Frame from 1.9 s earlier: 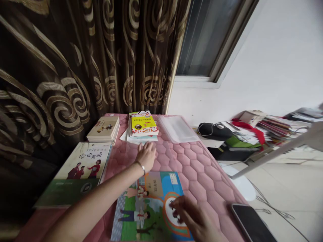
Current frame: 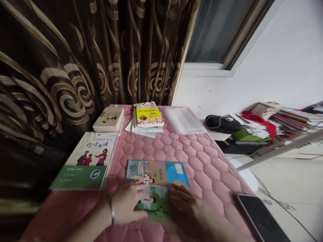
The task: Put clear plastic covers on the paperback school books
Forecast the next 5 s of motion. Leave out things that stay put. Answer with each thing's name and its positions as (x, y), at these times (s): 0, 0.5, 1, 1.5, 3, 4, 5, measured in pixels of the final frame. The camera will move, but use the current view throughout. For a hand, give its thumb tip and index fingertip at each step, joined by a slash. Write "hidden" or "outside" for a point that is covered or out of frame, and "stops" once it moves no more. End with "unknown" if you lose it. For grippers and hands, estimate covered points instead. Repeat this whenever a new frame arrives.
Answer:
math textbook with blue illustrated cover: (157, 188) (159, 189) (158, 185) (159, 181) (157, 180) (158, 175) (158, 175)
clear plastic book cover: hidden (152, 147) (161, 142) hidden (157, 140) (155, 138) (155, 138)
left hand: (148, 219)/(151, 198) (134, 168)/(132, 162) (131, 147)/(130, 145) (137, 132)/(136, 132) (135, 147)/(135, 148) (133, 146)/(133, 150) (132, 146)/(132, 152)
right hand: (180, 216)/(165, 205) (175, 176)/(172, 173) (138, 174)/(140, 156) (139, 171)/(140, 153) (142, 166)/(138, 153) (182, 149)/(185, 155) (184, 148)/(189, 153)

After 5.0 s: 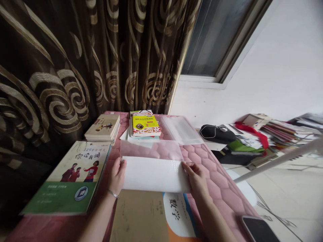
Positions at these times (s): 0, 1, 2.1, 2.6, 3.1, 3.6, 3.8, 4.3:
left hand: (127, 160)/(126, 165) (126, 161)/(123, 157) stops

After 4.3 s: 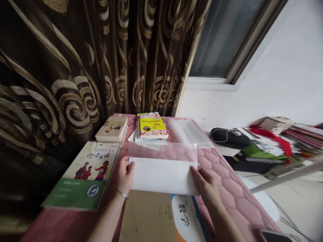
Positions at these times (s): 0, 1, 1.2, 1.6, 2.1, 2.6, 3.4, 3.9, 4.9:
math textbook with blue illustrated cover: (164, 196) (163, 191) (163, 191) (163, 190) (163, 191) (163, 191) (163, 190) (163, 189) (163, 187)
left hand: (135, 161)/(131, 158) (135, 162)/(134, 159) (135, 162)/(134, 159) (135, 161)/(133, 159) (136, 160)/(133, 167) stops

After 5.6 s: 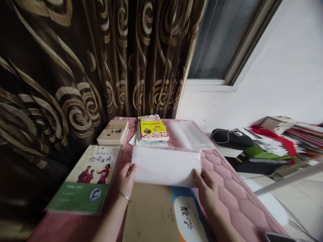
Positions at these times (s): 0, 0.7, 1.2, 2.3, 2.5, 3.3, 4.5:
left hand: (136, 164)/(133, 171) (136, 164)/(133, 171) (138, 164)/(137, 167) (138, 165)/(138, 166) (137, 165)/(139, 166) (136, 165)/(137, 170) (136, 162)/(136, 168)

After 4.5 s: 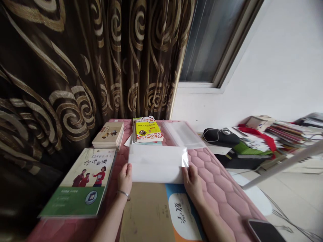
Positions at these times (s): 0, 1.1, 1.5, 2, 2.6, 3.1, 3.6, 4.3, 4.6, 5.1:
clear plastic book cover: (158, 155) (153, 161) stops
left hand: (132, 163)/(132, 169) (135, 171)/(135, 162) (134, 170)/(134, 160) (153, 185)/(160, 173) (152, 182)/(152, 169) (144, 178)/(140, 166) (153, 163)/(148, 153) (147, 161)/(141, 152) (140, 159)/(134, 152) (141, 178)/(136, 169)
right hand: (183, 167)/(187, 175) (177, 165)/(175, 160) (177, 164)/(172, 160) (177, 164)/(172, 161) (156, 192)/(157, 177) (166, 187)/(173, 175) (165, 185)/(172, 174) (157, 158)/(163, 152) (160, 158)/(167, 152) (155, 157)/(161, 152)

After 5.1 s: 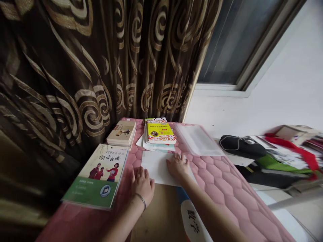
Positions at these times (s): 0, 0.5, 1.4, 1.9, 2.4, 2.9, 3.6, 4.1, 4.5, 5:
left hand: (151, 178)/(147, 169) (150, 174)/(145, 165) (150, 174)/(145, 164) (149, 173)/(144, 164) (191, 181)/(184, 168) (195, 182)/(187, 167) (194, 182)/(187, 167) (190, 178)/(186, 166) (160, 164)/(158, 153) (157, 163)/(155, 153)
right hand: (167, 159)/(173, 155) (141, 153)/(149, 153) (143, 150)/(147, 151) (179, 178)/(177, 169) (188, 173)/(182, 171) (186, 159)/(192, 162) (188, 165)/(194, 167) unknown

